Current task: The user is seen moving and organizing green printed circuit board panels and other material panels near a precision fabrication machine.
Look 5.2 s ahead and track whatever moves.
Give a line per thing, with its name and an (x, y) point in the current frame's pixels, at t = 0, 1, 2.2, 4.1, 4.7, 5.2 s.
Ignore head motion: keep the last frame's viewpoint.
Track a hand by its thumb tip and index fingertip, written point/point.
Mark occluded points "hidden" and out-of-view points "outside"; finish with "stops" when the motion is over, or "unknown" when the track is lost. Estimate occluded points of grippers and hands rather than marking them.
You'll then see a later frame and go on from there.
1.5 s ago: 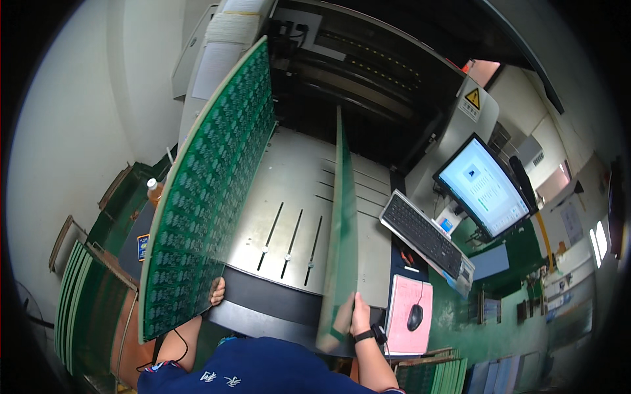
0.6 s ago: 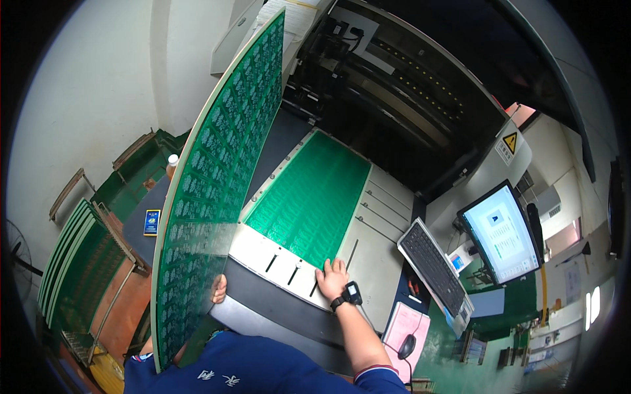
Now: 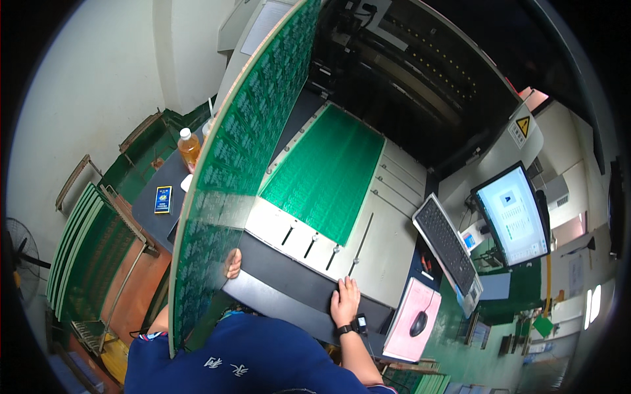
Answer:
green printed circuit board panel: (237, 163) (222, 151) (471, 323) outside outside outside
left hand: (221, 253)/(231, 270) (226, 244)/(231, 264) (373, 341)/(385, 337) (431, 350)/(424, 343) (416, 360)/(414, 356) (412, 362)/(407, 353)
right hand: (337, 293)/(341, 281) (345, 317)/(345, 314) outside outside outside outside

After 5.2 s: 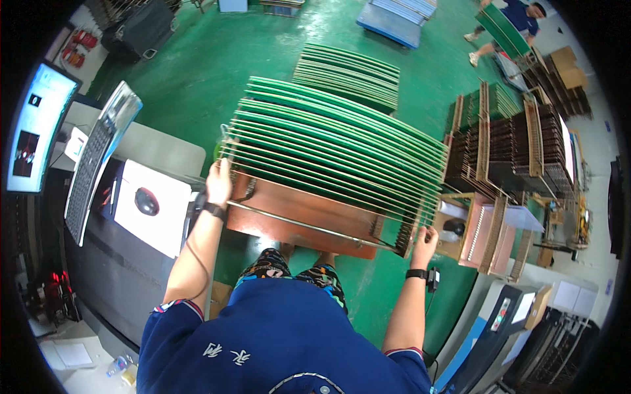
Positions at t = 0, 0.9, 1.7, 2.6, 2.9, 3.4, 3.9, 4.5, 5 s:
green printed circuit board panel: (320, 197) (327, 198) (320, 217) (328, 177) (328, 177) hidden hidden hidden hidden
left hand: (228, 158)/(224, 157) (232, 165)/(231, 164) (229, 166)/(227, 168) (357, 211)/(352, 210) (415, 301)/(411, 300) (394, 265)/(388, 257) (481, 349)/(480, 344) (485, 334)/(495, 327) unknown
right hand: (424, 230)/(430, 230) (381, 269)/(381, 268) (362, 274)/(358, 274) (371, 324)/(369, 322) (374, 354)/(372, 351) (312, 351)/(309, 348) (419, 380)/(418, 378) (482, 378)/(479, 376) (494, 367)/(493, 366)

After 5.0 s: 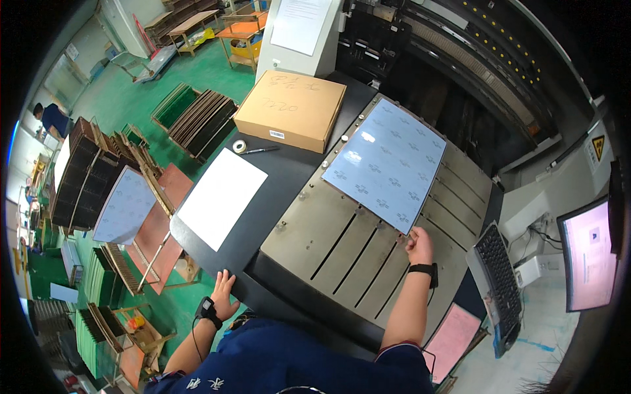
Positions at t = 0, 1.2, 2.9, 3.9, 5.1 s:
blue film-coated copper panel: (387, 163) (150, 155) (101, 213) (111, 214) (117, 206)
right hand: (415, 229)/(411, 229) (190, 207)/(195, 184) (108, 163)/(116, 155) (151, 203)/(158, 195) (209, 274)/(214, 273)

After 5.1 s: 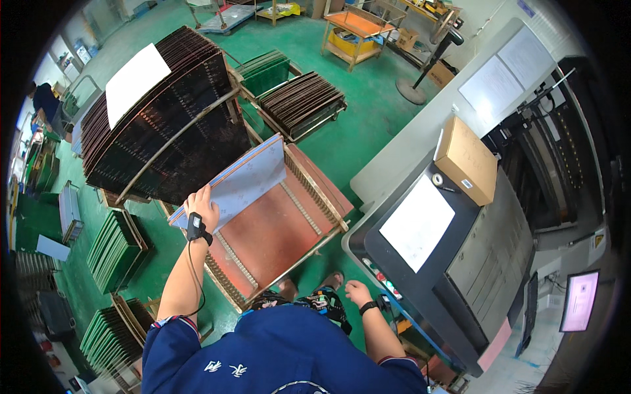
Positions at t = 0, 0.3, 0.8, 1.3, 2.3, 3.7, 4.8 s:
left hand: (211, 205)/(206, 185) (214, 208)/(209, 189) (212, 201)/(204, 181) (214, 202)/(212, 191) (219, 207)/(213, 185) (222, 201)/(215, 178) (318, 257)/(318, 259)
right hand: (346, 285)/(345, 283) (356, 291)/(354, 289) (357, 289)/(356, 287) (358, 293)/(356, 292) (359, 291)/(357, 288) (360, 300)/(359, 298) (321, 259)/(330, 258)

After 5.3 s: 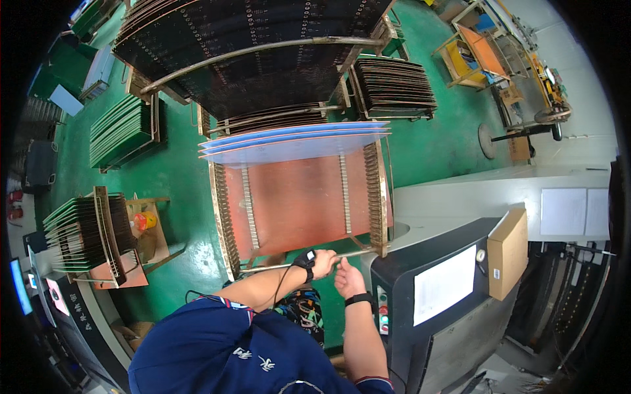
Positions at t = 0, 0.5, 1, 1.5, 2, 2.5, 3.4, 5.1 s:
blue film-coated copper panel: hidden hidden hidden outside outside outside outside (464, 364)
left hand: (337, 259)/(332, 260) (334, 259)/(328, 259) (328, 254)/(327, 253) (284, 239)/(282, 231) (326, 353)/(326, 348) (393, 367)/(395, 364) (400, 362)/(413, 355) (445, 348)/(442, 342)
right hand: (345, 257)/(339, 267) (338, 268)/(346, 266) (334, 259)/(338, 266) (335, 317)/(330, 318) (283, 371)/(279, 373) outside outside (439, 386)/(437, 380)

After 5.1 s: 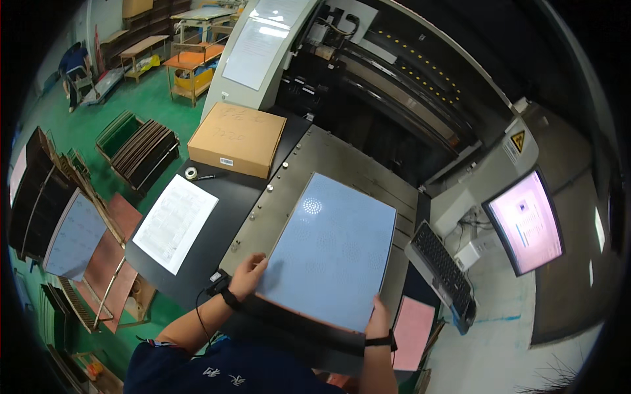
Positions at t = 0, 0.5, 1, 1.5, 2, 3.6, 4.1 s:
blue film-coated copper panel: (330, 251) (329, 181) (324, 177) (320, 176) (314, 177) (344, 220) (344, 220)
left hand: (265, 261)/(264, 260) (277, 265)/(276, 262) (282, 265)/(280, 265) (282, 264)/(281, 262) (279, 264)/(279, 262) (308, 379)/(308, 377) unknown
right hand: (375, 296)/(368, 294) (353, 238)/(354, 235) (343, 238)/(349, 232) (329, 245)/(335, 235) (328, 242)/(335, 236) outside outside

